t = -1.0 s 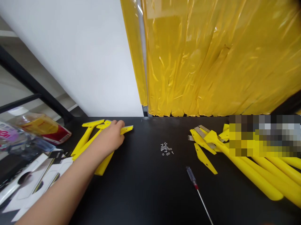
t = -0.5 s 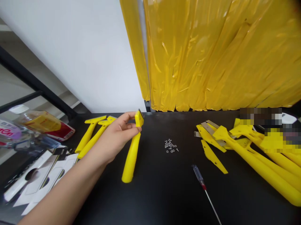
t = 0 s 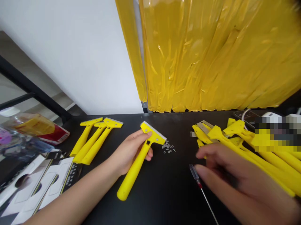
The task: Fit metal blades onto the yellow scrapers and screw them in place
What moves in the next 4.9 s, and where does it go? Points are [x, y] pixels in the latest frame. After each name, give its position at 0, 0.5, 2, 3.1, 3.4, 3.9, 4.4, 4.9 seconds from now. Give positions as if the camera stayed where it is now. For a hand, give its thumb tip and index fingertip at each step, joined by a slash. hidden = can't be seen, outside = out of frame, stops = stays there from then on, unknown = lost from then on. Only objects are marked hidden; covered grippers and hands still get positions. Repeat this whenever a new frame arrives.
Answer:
yellow scraper: [140, 160] [145, 169] [150, 170] [150, 171] [151, 167] [155, 168] stops
red and blue screwdriver: [200, 186] [214, 164] [193, 153] [193, 158] [190, 149] [186, 135] [189, 138] [185, 138]
metal scraper blade: [156, 131] [163, 138] [165, 140] [167, 143] [163, 138] stops
left hand: [154, 134]/[156, 137] [152, 132]/[167, 142] [166, 149]/[160, 163] [168, 151]/[162, 163] [166, 146]/[161, 157] [160, 141]/[162, 144] stops
right hand: [206, 183]/[204, 168] [199, 133]/[203, 147] [203, 160]/[195, 152] [195, 158]/[185, 149] [188, 149]/[182, 143] [180, 132]/[180, 132] [183, 138]/[180, 133] [183, 138]/[179, 135]

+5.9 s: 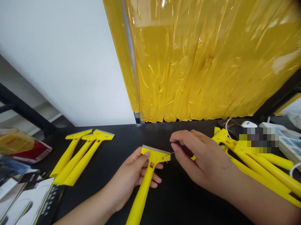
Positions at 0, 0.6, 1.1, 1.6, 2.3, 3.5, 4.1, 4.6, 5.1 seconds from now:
yellow scraper: [146, 182] [146, 190] [146, 191] [144, 191] [144, 188] [145, 189] [144, 188] [142, 188] [138, 185]
red and blue screwdriver: [179, 149] [165, 163] [160, 164] [157, 163] [150, 160] [156, 156] [161, 148] [188, 183] [188, 191]
metal scraper blade: [157, 149] [154, 157] [153, 157] [155, 160] [150, 154] [154, 156] [156, 159] [156, 159] [153, 156]
left hand: [151, 151]/[155, 154] [152, 150]/[159, 161] [152, 152]/[161, 158] [154, 152]/[163, 156] [154, 154]/[158, 159] [157, 155]/[160, 159] [155, 154]/[158, 158] [152, 155]/[156, 160] [149, 151]/[152, 155]
right hand: [177, 147]/[173, 146] [170, 158]/[165, 158] [167, 161]/[162, 158] [167, 153]/[161, 150] [163, 156]/[159, 150] [169, 152]/[158, 148] [177, 146]/[168, 139] [190, 180]/[181, 168] [172, 170]/[172, 176]

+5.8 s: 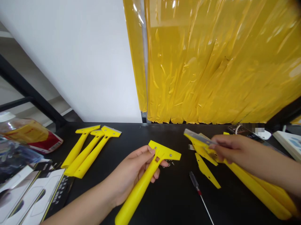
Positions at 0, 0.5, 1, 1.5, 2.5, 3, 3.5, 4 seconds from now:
yellow scraper: [145, 179] [145, 172] [152, 160] [161, 158] stops
red and blue screwdriver: [199, 193] [199, 193] [199, 193] [199, 193] [183, 165] stops
left hand: [156, 149]/[161, 156] [160, 154]/[162, 154] [161, 162]/[167, 156] [159, 164]/[166, 163] [158, 162]/[164, 159] stops

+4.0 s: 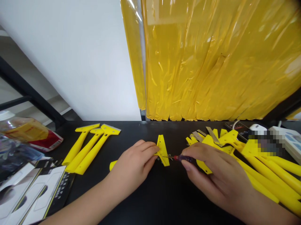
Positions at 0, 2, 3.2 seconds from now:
red and blue screwdriver: [179, 158] [190, 206] [192, 163]
yellow scraper: [96, 149] [96, 148] [145, 182]
left hand: [155, 157]/[162, 154] [114, 138]/[115, 134] [163, 156]/[156, 172]
right hand: [186, 162]/[183, 162] [210, 186]/[207, 172] [198, 168]/[195, 161]

